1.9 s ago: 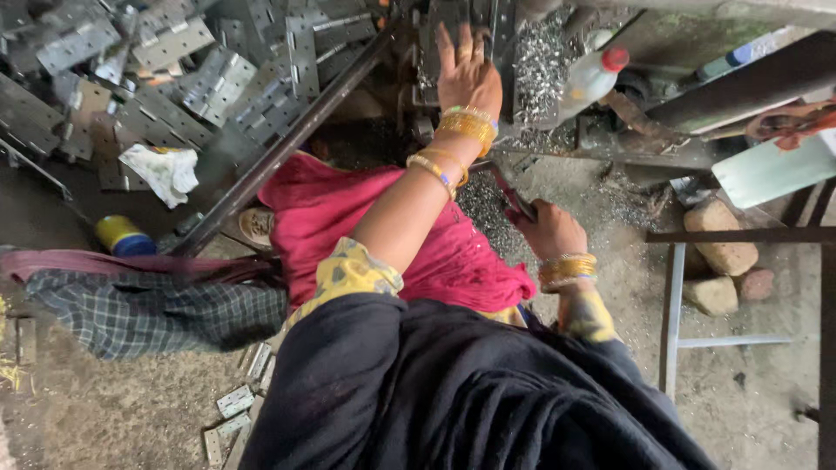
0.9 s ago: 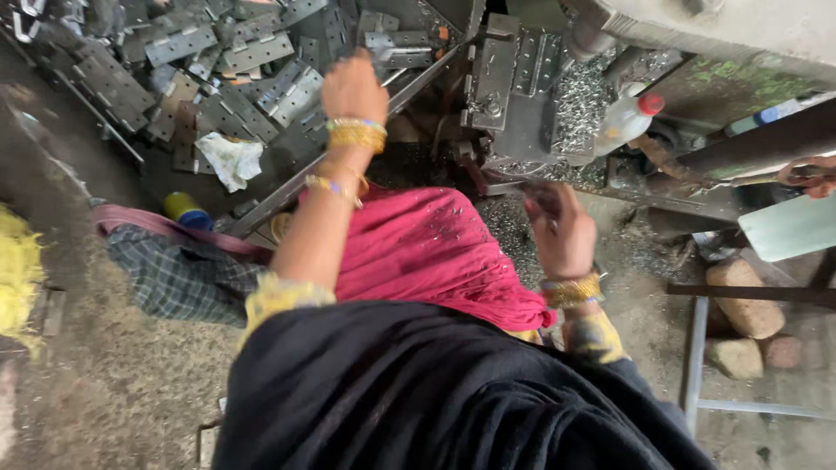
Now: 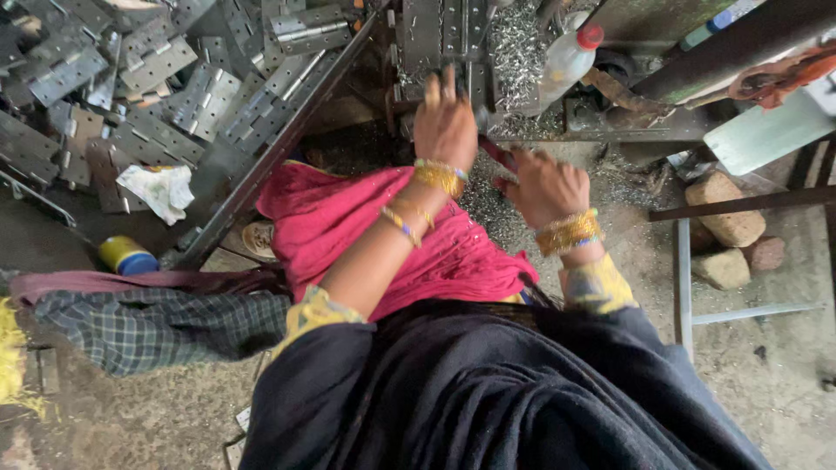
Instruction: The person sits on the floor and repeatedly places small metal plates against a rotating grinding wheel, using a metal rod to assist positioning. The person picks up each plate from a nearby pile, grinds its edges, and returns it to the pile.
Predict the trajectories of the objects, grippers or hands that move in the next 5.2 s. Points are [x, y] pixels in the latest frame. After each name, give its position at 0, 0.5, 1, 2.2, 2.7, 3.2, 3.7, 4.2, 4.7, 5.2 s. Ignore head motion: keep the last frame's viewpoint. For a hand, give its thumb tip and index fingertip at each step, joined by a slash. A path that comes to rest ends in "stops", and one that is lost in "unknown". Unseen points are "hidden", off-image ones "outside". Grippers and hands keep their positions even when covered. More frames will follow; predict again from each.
bent metal lever handle: [496, 153] [497, 183] [491, 183] [492, 184] [496, 185] [497, 162] [499, 172] [486, 193] [494, 192] [500, 192]
perforated steel hinge: [465, 89] [453, 57] [449, 45] [437, 10] [469, 49] [453, 63] [450, 59] [442, 41] [450, 21] [456, 10]
left hand: [463, 108]/[458, 101] [464, 90]/[455, 76] [460, 90]/[450, 86] [451, 50]/[450, 36] [485, 81]/[486, 64] [459, 111]/[451, 103] [458, 97]/[448, 82] [459, 77]/[451, 67] [458, 66]/[453, 49] [426, 61]/[422, 34]
right hand: [500, 176]/[527, 150] [492, 204]/[511, 209] [497, 207]/[511, 209] [487, 217]/[505, 217] [492, 198]/[510, 190] [500, 195]/[523, 183] [502, 198]/[517, 200] [490, 211]/[507, 217] [489, 214]/[507, 214] [497, 218]/[510, 218]

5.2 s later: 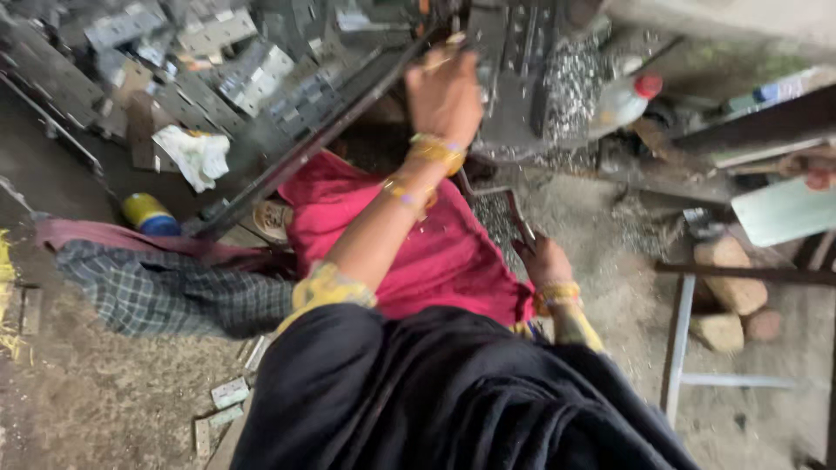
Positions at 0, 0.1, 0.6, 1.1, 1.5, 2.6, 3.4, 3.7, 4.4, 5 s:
bent metal lever handle: [517, 215] [519, 217] [502, 217] [518, 206] [517, 210] [515, 204] [509, 231] [516, 233] [530, 205] [509, 216]
perforated steel hinge: hidden hidden [337, 49] [505, 100] [505, 87] [499, 61] [491, 65] [495, 181] [509, 131] [497, 91]
left hand: [467, 82]/[465, 55] [403, 71]/[395, 42] [327, 64]/[322, 44] [503, 116]/[489, 89] [500, 108]/[491, 100] [490, 101]/[487, 101] [486, 113]/[481, 94] [477, 207]/[477, 188] [495, 160]/[491, 152] [492, 118]/[491, 106]
right hand: [512, 241]/[523, 242] [518, 245]/[529, 247] [507, 246]/[518, 244] [519, 235]/[542, 226] [517, 228]/[538, 228] [513, 235]/[526, 237] [512, 256]/[527, 251] [529, 251]/[542, 232] [526, 236]/[553, 219] [516, 234]/[533, 234]

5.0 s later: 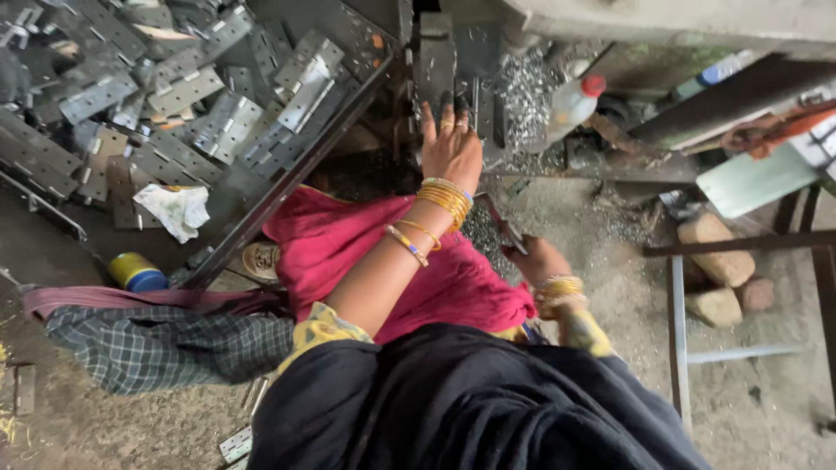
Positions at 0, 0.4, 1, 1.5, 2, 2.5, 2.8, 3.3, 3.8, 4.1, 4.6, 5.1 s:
bent metal lever handle: [502, 223] [499, 220] [497, 231] [508, 221] [512, 206] [514, 208] [509, 229] [502, 233] [506, 231] [509, 237] [507, 228] [502, 222]
perforated steel hinge: [472, 107] [478, 89] [466, 63] [483, 69] [483, 69] [483, 69] [483, 69] hidden hidden hidden hidden hidden
perforated steel hinge: hidden hidden hidden [308, 100] [447, 105] [481, 118] [485, 109] [479, 104] [483, 98] [483, 92] [486, 61] [492, 131]
left hand: [473, 131]/[472, 121] [473, 121]/[470, 110] [466, 111]/[460, 96] [301, 124]/[287, 111] [441, 122]/[435, 93] [485, 139]/[477, 135] [486, 139]/[479, 129] [472, 131]/[469, 122] [471, 125]/[468, 108] [479, 120]/[478, 110] [478, 97]/[478, 80] [491, 158]/[496, 135]
right hand: [509, 240]/[526, 239] [504, 247]/[517, 247] [505, 247]/[522, 249] [539, 216]/[556, 206] [528, 208]/[548, 196] [526, 222]/[544, 206] [504, 257]/[524, 257] [501, 261]/[519, 264] [513, 254]/[530, 255] [500, 263]/[515, 262] [499, 259]/[517, 260] [523, 228]/[531, 211]

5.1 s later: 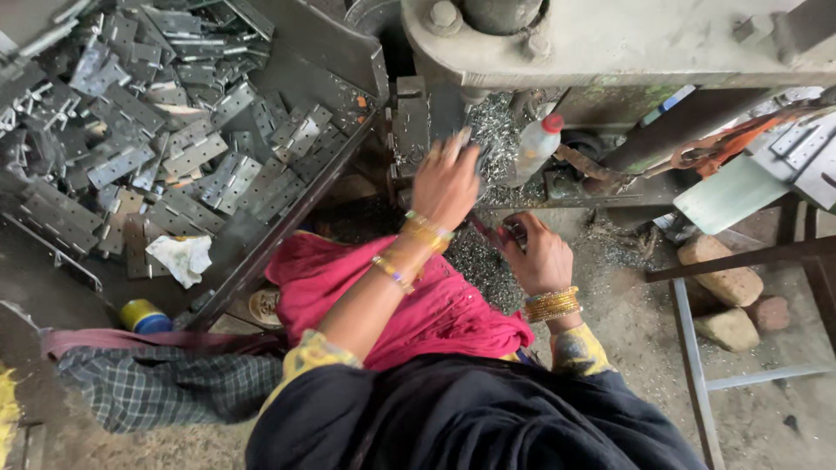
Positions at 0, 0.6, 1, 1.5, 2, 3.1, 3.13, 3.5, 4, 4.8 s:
bent metal lever handle: [487, 234] [496, 218] [492, 240] [496, 233] [496, 237] [492, 243] [491, 243] [496, 247] [489, 250] [506, 246]
perforated steel hinge: [470, 149] [453, 138] [450, 139] [451, 134] [454, 136] [447, 135] [446, 135] [446, 115] [454, 110] [459, 126]
left hand: [472, 174]/[474, 152] [470, 163]/[451, 148] [456, 152]/[449, 137] [463, 158]/[455, 148] [462, 164]/[455, 154] [460, 171]/[451, 170] [461, 168]/[453, 166] [457, 150]/[453, 152] [458, 139]/[451, 134] [410, 133]/[402, 121]
right hand: [507, 238]/[513, 221] [497, 241]/[520, 227] [494, 255]/[512, 258] [494, 255]/[516, 260] [496, 259]/[513, 254] [494, 260]/[509, 257] [492, 261]/[507, 259] [497, 254]/[513, 263] [490, 267]/[503, 265] [522, 261]/[534, 248]

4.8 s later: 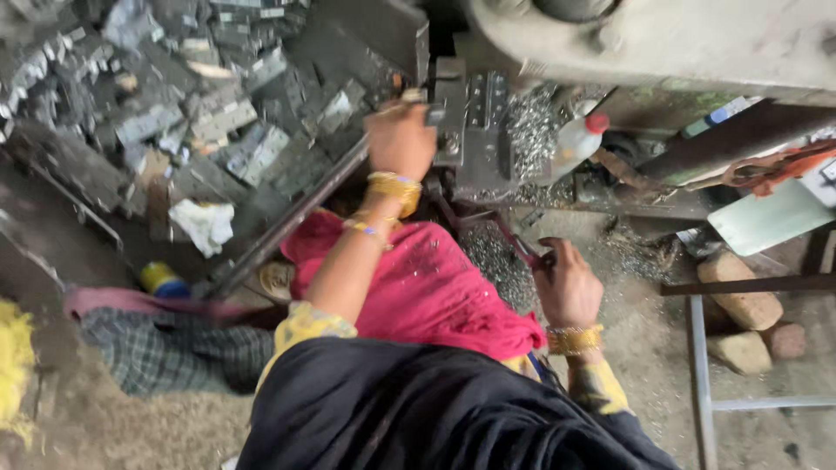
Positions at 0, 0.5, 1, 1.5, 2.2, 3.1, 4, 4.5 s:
bent metal lever handle: [515, 243] [505, 229] [507, 228] [510, 227] [513, 221] [506, 205] [497, 245] [493, 241]
perforated steel hinge: hidden [310, 125] [320, 125] [316, 117] [455, 174] [489, 164] [467, 131] [465, 114]
left hand: [426, 126]/[418, 113] [294, 147]/[282, 126] [311, 143]/[301, 130] [306, 138]/[290, 129] [423, 178]/[434, 163] [476, 175]/[487, 152] [469, 150]/[463, 127] [458, 148]/[454, 147]
right hand: [531, 259]/[543, 246] [527, 231]/[540, 236] [527, 230]/[538, 232] [531, 226]/[543, 229] [529, 232]/[539, 210] [531, 203]/[556, 181] [499, 267]/[509, 267] [500, 263]/[515, 268]

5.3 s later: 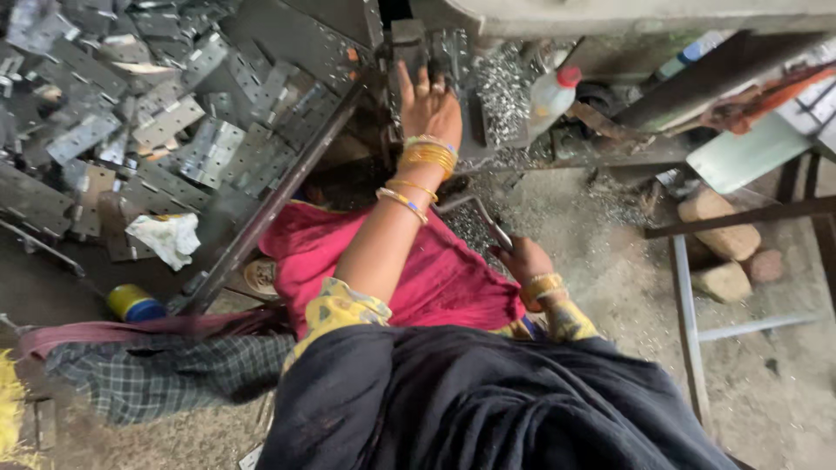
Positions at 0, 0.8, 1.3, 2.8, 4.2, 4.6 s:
bent metal lever handle: [490, 223] [494, 202] [494, 200] [493, 215] [487, 233] [487, 227]
perforated steel hinge: [445, 60] [463, 114] [461, 130] [450, 87] [439, 82] [435, 69]
left hand: [449, 97]/[443, 80] [467, 129]/[470, 111] [458, 155]/[453, 143] [450, 118]/[442, 104] [455, 109]/[448, 90] [440, 104]/[439, 84]
right hand: [488, 252]/[503, 249] [518, 205]/[525, 191] [517, 210]/[530, 193] [505, 247]/[523, 246] [489, 253]/[510, 252] [491, 246]/[507, 241]

